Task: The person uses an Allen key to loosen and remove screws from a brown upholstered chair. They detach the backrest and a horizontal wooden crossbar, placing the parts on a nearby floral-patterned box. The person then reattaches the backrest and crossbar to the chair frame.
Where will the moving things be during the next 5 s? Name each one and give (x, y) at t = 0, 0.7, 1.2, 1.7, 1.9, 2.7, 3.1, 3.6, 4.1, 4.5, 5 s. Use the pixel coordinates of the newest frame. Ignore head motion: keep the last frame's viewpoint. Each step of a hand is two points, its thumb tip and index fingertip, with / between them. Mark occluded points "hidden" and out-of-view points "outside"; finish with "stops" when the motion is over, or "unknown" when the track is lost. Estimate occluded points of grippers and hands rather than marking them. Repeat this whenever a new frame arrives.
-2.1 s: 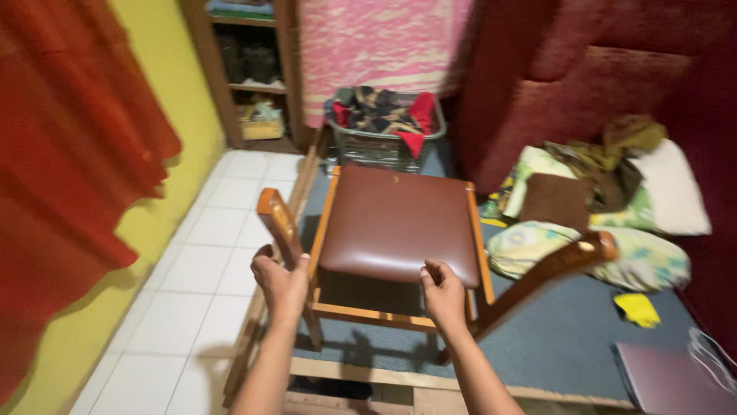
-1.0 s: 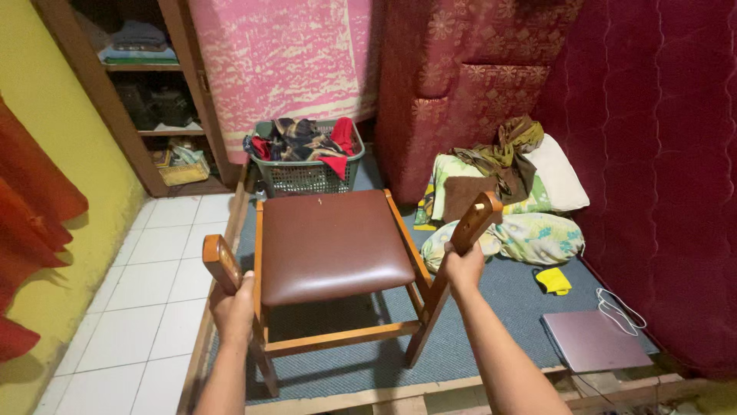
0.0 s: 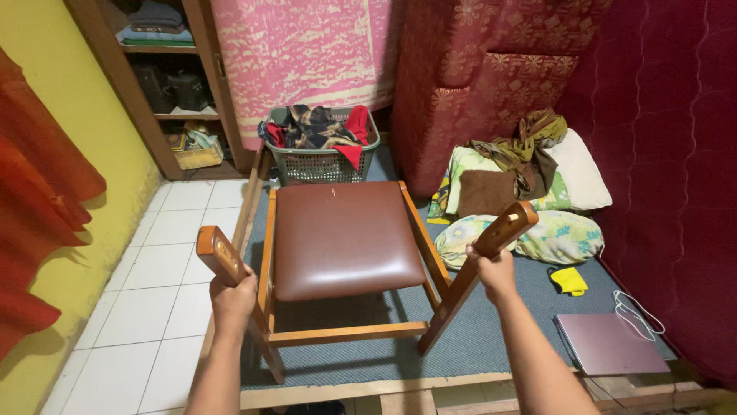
wooden chair with brown padded seat: (348, 250) (352, 252) (352, 253) (351, 247) (356, 243) (357, 224) (358, 224) (352, 227) (352, 240) stops
wooden crossbar: (348, 334) (348, 334) (348, 334) (348, 334) (348, 334) (354, 296) (360, 294) (384, 311) (407, 309) (480, 329) (565, 411)
left hand: (251, 274)/(251, 270) (249, 272)/(252, 274) (258, 276)/(258, 275) (267, 281)/(264, 275) (277, 280)/(274, 279) (280, 303)/(272, 308) (280, 305)/(272, 313) (277, 310)/(270, 312) (335, 310)/(334, 305) (389, 305)/(391, 306) (464, 322)/(467, 327)
right hand: (468, 249)/(472, 243) (477, 261)/(478, 246) (473, 268)/(484, 257) (389, 298)/(399, 286) (354, 301)/(356, 291) (358, 290)/(355, 297) (363, 289)/(361, 297) (387, 305)/(381, 309) (413, 303)/(409, 310) (500, 329)/(490, 329) outside

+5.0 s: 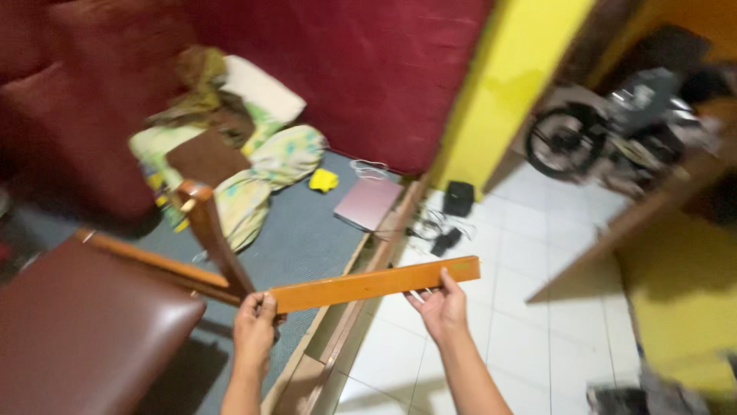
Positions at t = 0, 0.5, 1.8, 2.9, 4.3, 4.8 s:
wooden crossbar: (373, 284) (528, 368) outside outside outside outside
left hand: (269, 296)/(275, 296) (437, 297)/(440, 303) outside outside (510, 237)/(510, 233) (510, 239)/(512, 234)
right hand: (445, 269)/(433, 268) outside outside outside (581, 312)/(582, 309) (547, 296)/(547, 297)

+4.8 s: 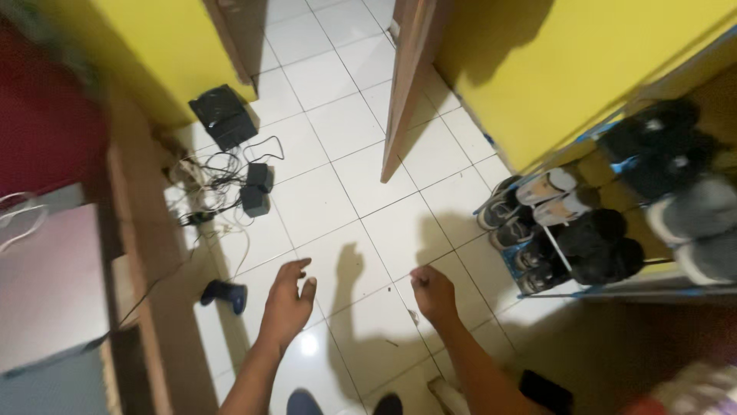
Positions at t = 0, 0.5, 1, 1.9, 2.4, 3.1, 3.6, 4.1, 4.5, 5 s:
left hand: (312, 278)/(309, 258) (324, 258)/(322, 247) (327, 268)/(326, 258) (395, 275)/(396, 256) outside outside outside outside outside outside
right hand: (413, 278)/(413, 275) (394, 285)/(395, 281) (392, 286)/(393, 283) (449, 304)/(451, 298) outside outside outside outside outside outside

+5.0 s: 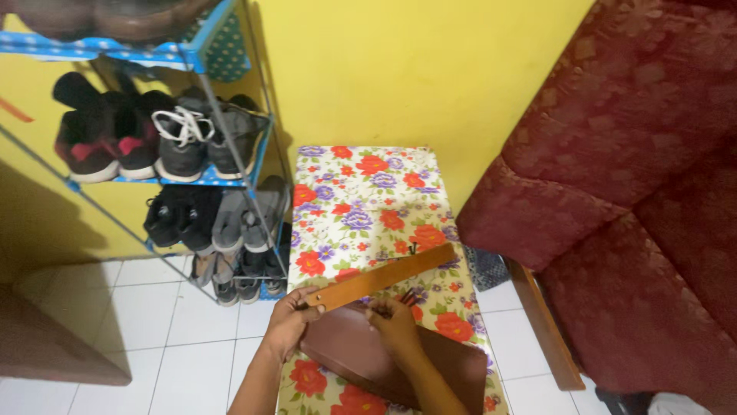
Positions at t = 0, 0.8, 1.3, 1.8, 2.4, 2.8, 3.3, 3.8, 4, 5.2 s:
wooden crossbar: (380, 278) (345, 281) (354, 250) (377, 244) (386, 254) (384, 260) (367, 268) (358, 270) (360, 268) (366, 266)
left hand: (323, 310)/(321, 290) (245, 319)/(257, 314) (244, 290)/(256, 283) (260, 276)/(273, 267) (289, 281)/(296, 270) (295, 289)/(302, 278) (301, 298)/(304, 283) (304, 302)/(304, 291) (312, 301)/(309, 285) (330, 305)/(322, 284)
right hand: (368, 312)/(370, 308) (331, 311)/(332, 307) (343, 281)/(345, 273) (362, 281)/(364, 268) (367, 279)/(365, 270) (332, 294)/(332, 285) (323, 296)/(323, 288) (323, 300)/(323, 291) (332, 290)/(331, 283) (340, 288)/(337, 290)

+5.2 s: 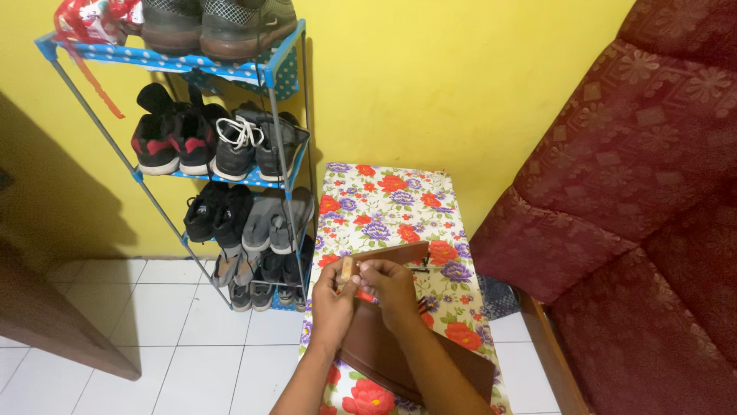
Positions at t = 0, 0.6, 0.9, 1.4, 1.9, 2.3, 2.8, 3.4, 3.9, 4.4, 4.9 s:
wooden crossbar: (387, 256) (387, 256) (387, 258) (395, 266) (390, 274) (388, 277) (396, 275) (395, 271) (403, 277) stops
left hand: (356, 278)/(351, 261) (357, 279)/(352, 260) (350, 277)/(346, 261) (319, 277)/(321, 270) (315, 285)/(318, 280) (321, 282)/(323, 279) (330, 273)/(333, 274) (335, 272)/(337, 273) (323, 282)/(318, 278) (282, 263)/(279, 254) (187, 357)/(179, 340)
right hand: (365, 266)/(362, 269) (364, 265)/(365, 270) (363, 269)/(361, 272) (376, 274)/(373, 275) (399, 284)/(398, 283) (404, 288)/(405, 281) (406, 288)/(404, 285) (409, 291)/(406, 288) (407, 285)/(403, 282) (383, 253)/(381, 264) (313, 278)/(302, 262)

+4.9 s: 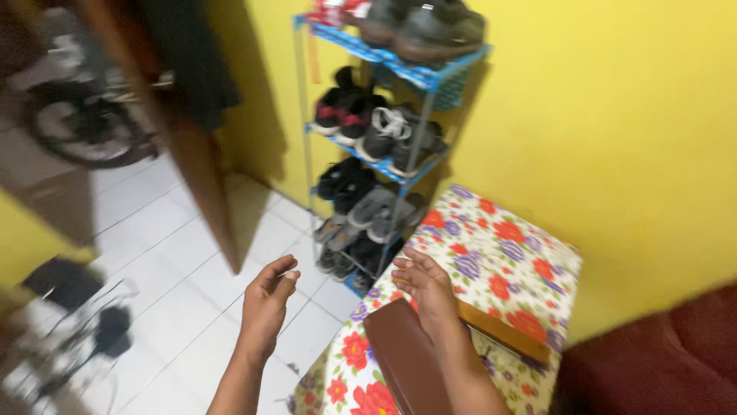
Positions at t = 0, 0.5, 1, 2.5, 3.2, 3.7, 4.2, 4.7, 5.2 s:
left hand: (293, 275)/(292, 260) outside outside unknown
right hand: (406, 269)/(403, 252) (204, 373)/(197, 353) outside unknown

